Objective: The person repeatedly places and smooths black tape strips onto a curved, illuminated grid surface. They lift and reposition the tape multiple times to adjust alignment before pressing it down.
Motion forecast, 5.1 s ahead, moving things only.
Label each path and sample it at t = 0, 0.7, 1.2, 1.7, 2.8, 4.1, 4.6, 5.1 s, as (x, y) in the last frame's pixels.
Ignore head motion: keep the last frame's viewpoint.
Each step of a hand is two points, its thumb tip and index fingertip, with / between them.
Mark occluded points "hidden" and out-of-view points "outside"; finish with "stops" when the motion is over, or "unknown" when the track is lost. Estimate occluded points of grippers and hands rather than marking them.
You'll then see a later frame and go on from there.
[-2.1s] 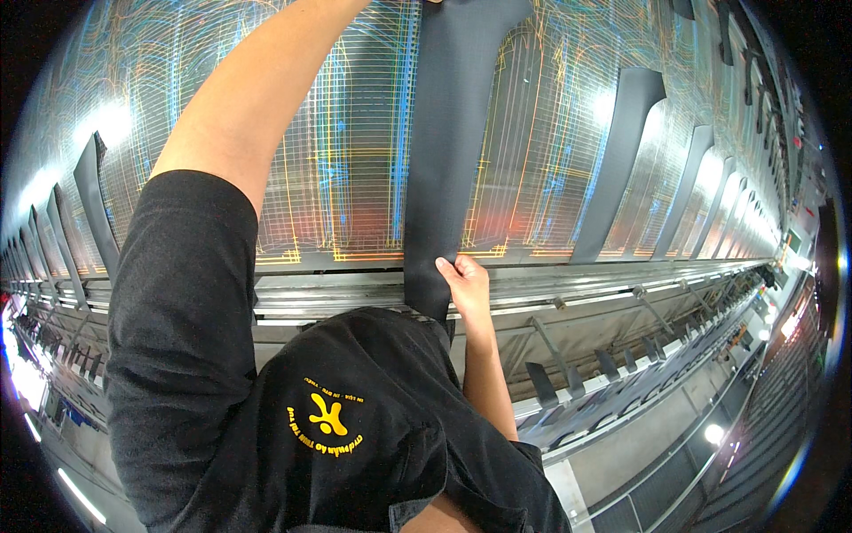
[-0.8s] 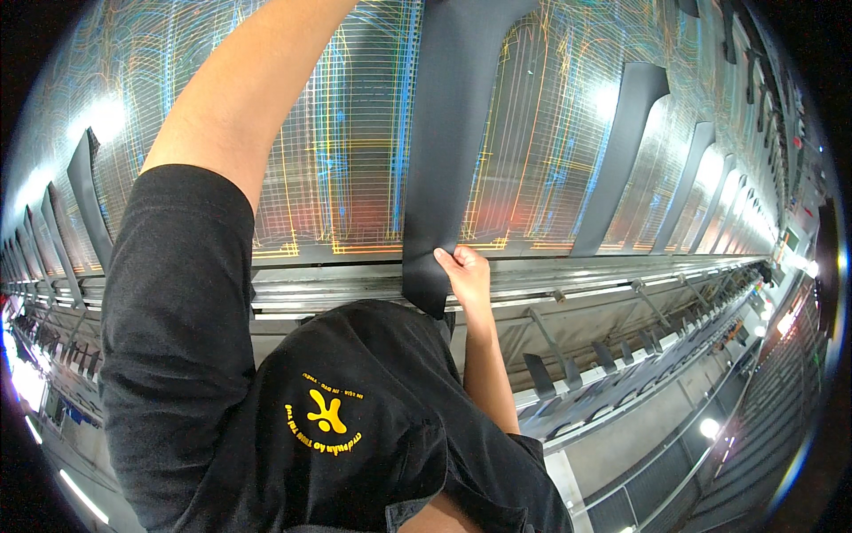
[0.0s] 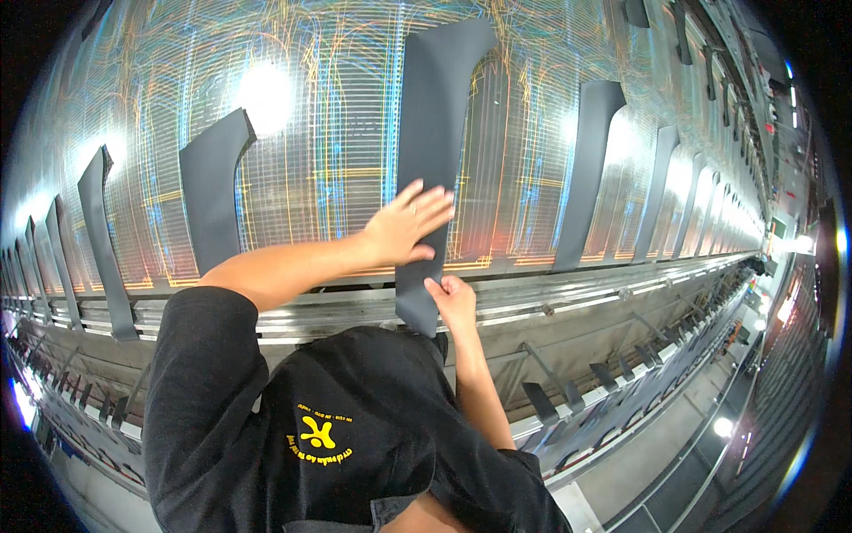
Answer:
black fabric strip: (429, 167) (433, 147) stops
black fabric strip: (210, 200) (210, 200) (210, 200) (210, 200) (242, 189) (237, 167) (240, 169) (243, 171)
left hand: (433, 256)/(451, 210) (446, 232)/(455, 173) (411, 248)/(426, 221) (204, 258)/(207, 254) (199, 60)/(204, 57) (233, 56)/(231, 49) stops
right hand: (428, 281)/(436, 288) (399, 296)/(410, 278) (421, 291)/(428, 282) (281, 305)/(294, 287) (245, 300)/(256, 285) (236, 282)/(247, 284) (243, 287)/(254, 291) (247, 286)/(257, 293)

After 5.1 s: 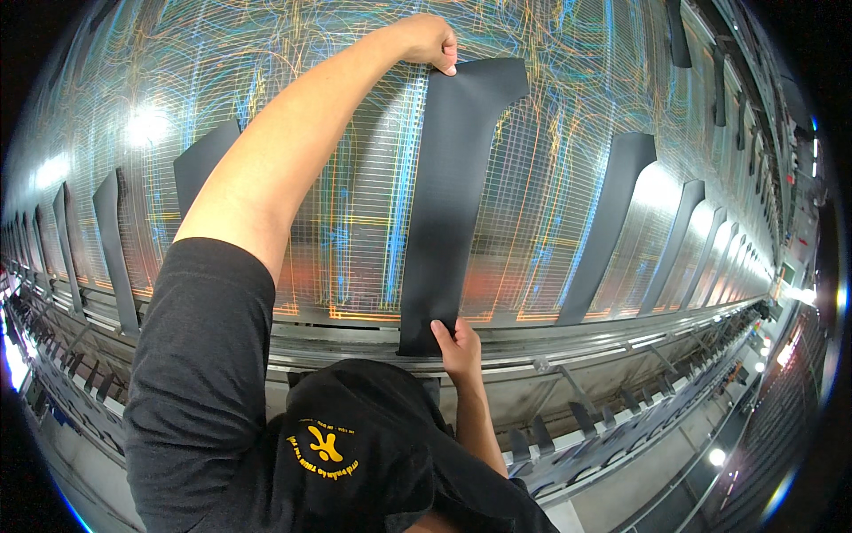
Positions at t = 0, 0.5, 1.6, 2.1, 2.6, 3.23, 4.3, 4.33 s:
left hand: (452, 73)/(446, 62) (449, 73)/(445, 61) (445, 71)/(443, 63) (446, 70)/(444, 62) (447, 70)/(445, 63) (450, 270)/(471, 219) (430, 312)/(444, 270) (428, 312)/(443, 270)
right hand: (435, 323)/(439, 328) (433, 322)/(440, 330) (432, 313)/(442, 333) (426, 313)/(445, 334) (426, 310)/(445, 333) (428, 324)/(439, 331) (412, 342)/(420, 331) (417, 345)/(424, 334)

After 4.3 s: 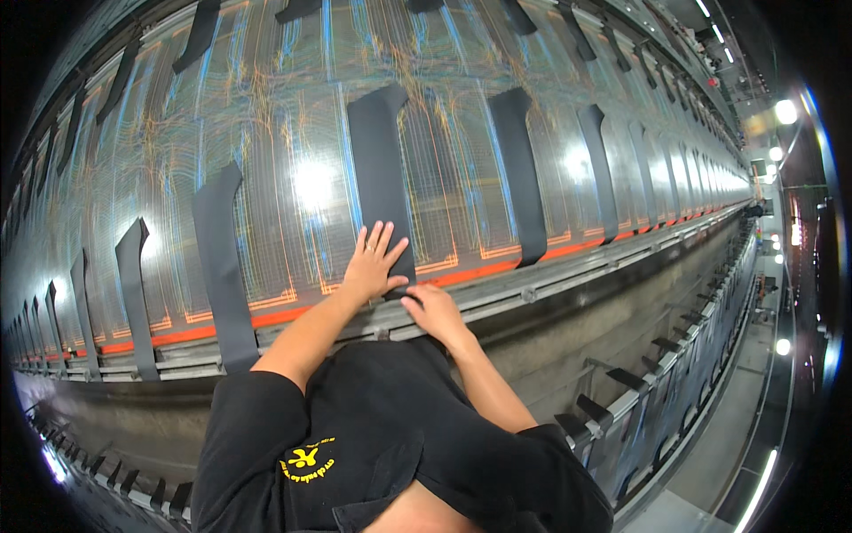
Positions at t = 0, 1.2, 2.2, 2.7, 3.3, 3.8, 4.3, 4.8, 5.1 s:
black fabric strip: (222, 266) (222, 266) (253, 272) (269, 231) (275, 233) (276, 237) stops
left hand: (409, 281)/(407, 240) (370, 315)/(370, 300) (206, 252)/(223, 253) (207, 142)/(214, 139) (228, 133)/(224, 130) stops
right hand: (406, 303)/(410, 295) (383, 291)/(392, 255) (219, 345)/(224, 339) (257, 320)/(259, 320) (257, 303)/(260, 305) (263, 304)/(267, 305) (259, 305)/(263, 306) (263, 307)/(268, 312) (263, 310)/(268, 316)

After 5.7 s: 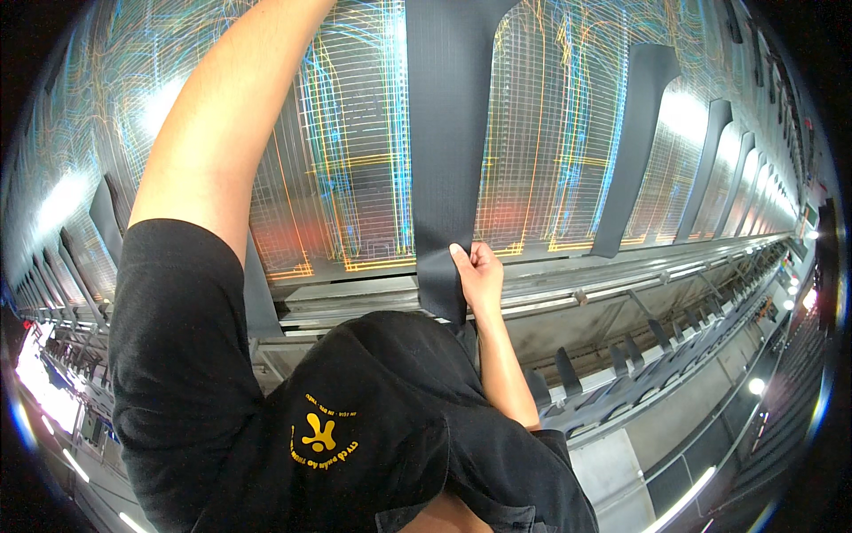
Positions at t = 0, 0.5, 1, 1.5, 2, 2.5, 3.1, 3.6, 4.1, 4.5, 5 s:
black fabric strip: (447, 144) (447, 143) (447, 140) (447, 139) (447, 139) (445, 141) (447, 152) (443, 150) (451, 126) (457, 136) (457, 136)
left hand: outside outside outside outside outside outside (436, 257)/(455, 209) (491, 41)/outside (452, 252)/(462, 206) (438, 233)/(458, 203) (284, 271)/(271, 252)
right hand: (456, 247)/(459, 255) (451, 248)/(463, 260) (451, 250)/(461, 259) (452, 250)/(460, 258) (449, 249)/(466, 262) (449, 248)/(470, 263) (452, 264)/(458, 265) (453, 275)/(463, 268) (428, 265)/(441, 252) (433, 273)/(445, 254) (396, 293)/(410, 281)

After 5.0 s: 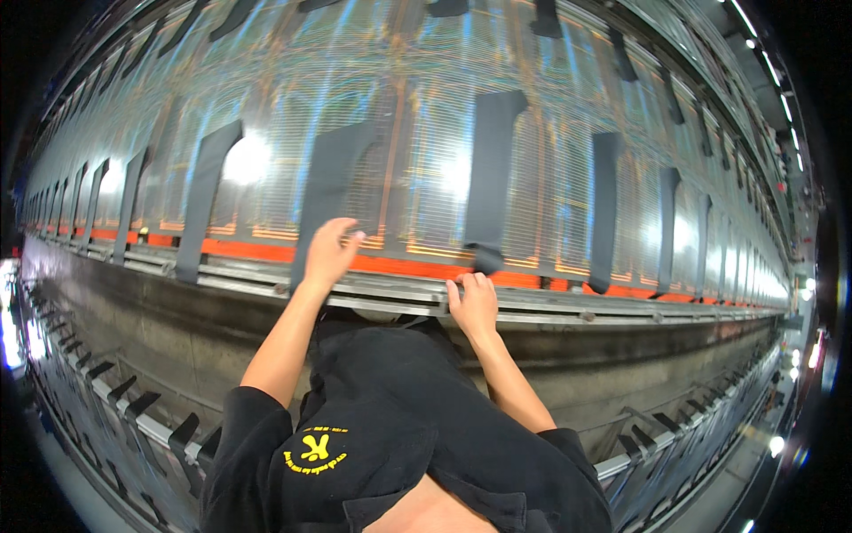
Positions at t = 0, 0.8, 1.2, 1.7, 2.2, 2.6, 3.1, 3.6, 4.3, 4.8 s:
black fabric strip: (326, 197) (326, 197) (340, 208) (349, 230) (359, 170) (356, 171) (354, 174) stops
left hand: (363, 238)/(356, 225) (302, 250)/(306, 256) (320, 246)/(326, 247) (324, 129)/(334, 134) (351, 73)/(347, 74) (359, 83)/(359, 81) (359, 87)/(357, 82) (358, 86)/(356, 83) (348, 88)/(345, 88) (349, 89)/(347, 88)
right hand: (445, 283)/(456, 280) (455, 276)/(467, 282) (319, 271)/(332, 266) (323, 287)/(330, 279) (355, 252)/(355, 261) (347, 241)/(345, 250) (343, 248)/(341, 256) stops

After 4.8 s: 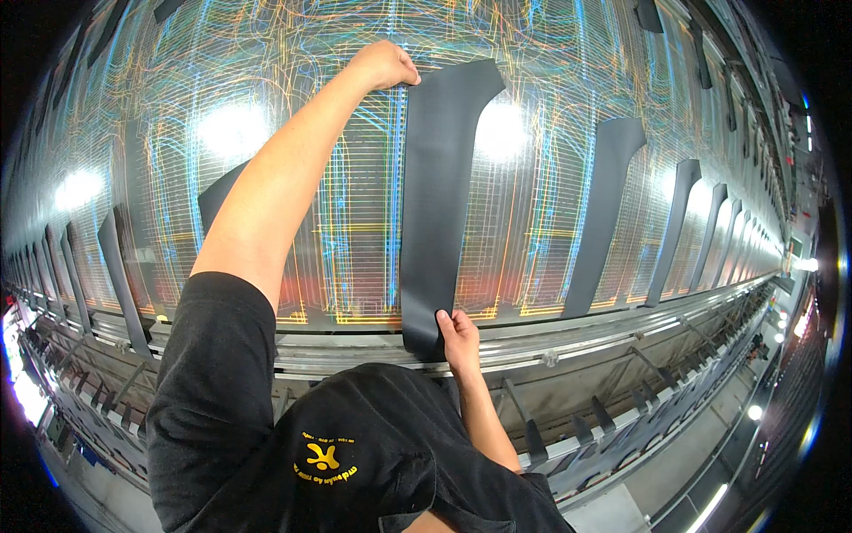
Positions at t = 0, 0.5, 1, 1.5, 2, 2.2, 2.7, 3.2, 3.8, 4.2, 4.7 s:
left hand: (418, 85)/(411, 78) (418, 84)/(410, 78) (417, 81)/(414, 76) (413, 78)/(412, 75) (414, 78)/(413, 74) (414, 78)/(411, 75) (419, 81)/(410, 75) (426, 117)/(428, 87) (481, 161)/(480, 117) (432, 329)/(445, 295) (419, 313)/(441, 289)
right hand: (441, 312)/(437, 318) (442, 313)/(438, 318) (441, 314)/(439, 325) (440, 312)/(448, 331) (437, 312)/(446, 329) (438, 311)/(446, 330) (436, 310)/(444, 328) (435, 307)/(443, 325) (431, 316)/(441, 328) (437, 336)/(448, 327) (414, 344)/(422, 326)

